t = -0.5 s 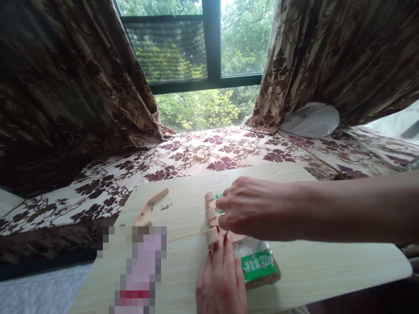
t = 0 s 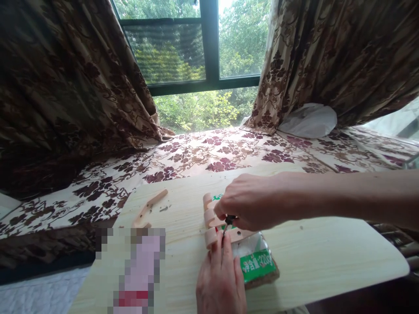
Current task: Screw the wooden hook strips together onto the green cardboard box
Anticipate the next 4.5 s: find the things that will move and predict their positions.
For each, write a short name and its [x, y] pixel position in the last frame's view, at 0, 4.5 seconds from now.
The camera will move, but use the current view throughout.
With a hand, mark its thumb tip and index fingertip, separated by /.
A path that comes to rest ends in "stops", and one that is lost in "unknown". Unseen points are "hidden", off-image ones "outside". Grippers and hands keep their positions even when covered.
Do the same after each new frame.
right hand: [237, 217]/[235, 224] [226, 222]/[224, 227]

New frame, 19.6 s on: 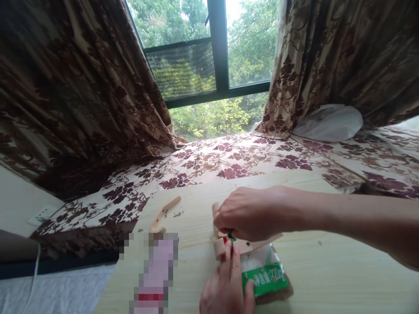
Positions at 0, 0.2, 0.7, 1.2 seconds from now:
right hand: [235, 229]/[232, 234] [232, 232]/[233, 231] [230, 231]/[231, 230] [227, 232]/[226, 230]

